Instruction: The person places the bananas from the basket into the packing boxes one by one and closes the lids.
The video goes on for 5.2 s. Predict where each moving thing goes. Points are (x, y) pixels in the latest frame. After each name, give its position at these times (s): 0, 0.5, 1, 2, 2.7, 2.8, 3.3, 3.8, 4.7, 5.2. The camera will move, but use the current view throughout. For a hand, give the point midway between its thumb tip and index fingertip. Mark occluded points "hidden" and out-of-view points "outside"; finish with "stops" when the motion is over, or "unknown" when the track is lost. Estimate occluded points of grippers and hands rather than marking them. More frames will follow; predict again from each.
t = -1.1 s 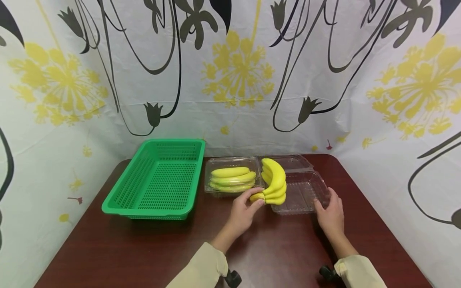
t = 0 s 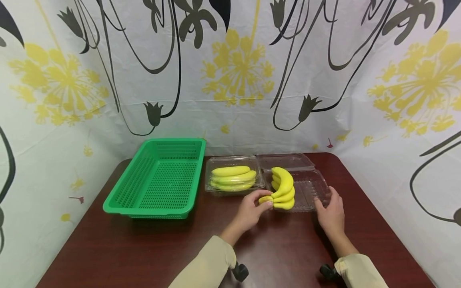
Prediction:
bunch of yellow bananas: (284, 190) (291, 190) (295, 191) (303, 194) (298, 191) (295, 198) stops
left hand: (277, 199) (282, 197) (282, 195) (286, 193) (280, 194) (279, 194) (279, 197) (279, 199) stops
right hand: (328, 193) (329, 193) (328, 193) (326, 192) (327, 193) (327, 192) (326, 193) (338, 179) (336, 165) (331, 165)

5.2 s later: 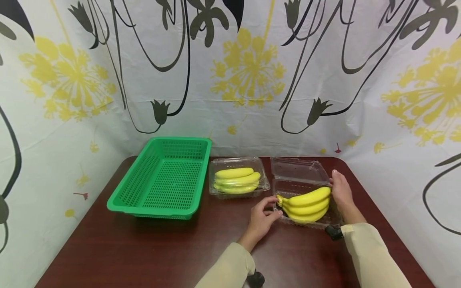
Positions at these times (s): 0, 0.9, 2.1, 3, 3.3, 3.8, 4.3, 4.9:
left hand: (284, 206) (281, 201) (279, 198) (279, 206) (279, 209) (283, 210) stops
right hand: (340, 171) (347, 171) (355, 180) (346, 198) stops

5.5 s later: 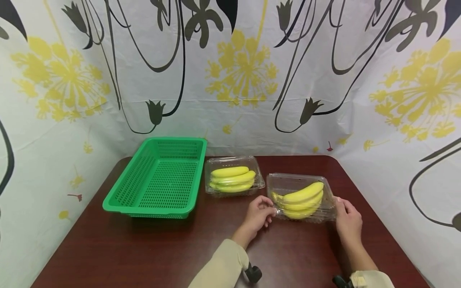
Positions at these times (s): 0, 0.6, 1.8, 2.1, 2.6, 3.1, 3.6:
bunch of yellow bananas: (302, 202) (301, 200) (297, 192) (295, 185) (291, 179) stops
clear plastic clamshell box: (301, 198) (300, 197) (297, 188) (295, 182) (291, 177) stops
left hand: (279, 209) (279, 208) (277, 199) (275, 197) (273, 194) (256, 182) (243, 182)
right hand: (341, 199) (338, 204) (334, 195) (330, 191) (330, 185) (327, 187) (312, 185)

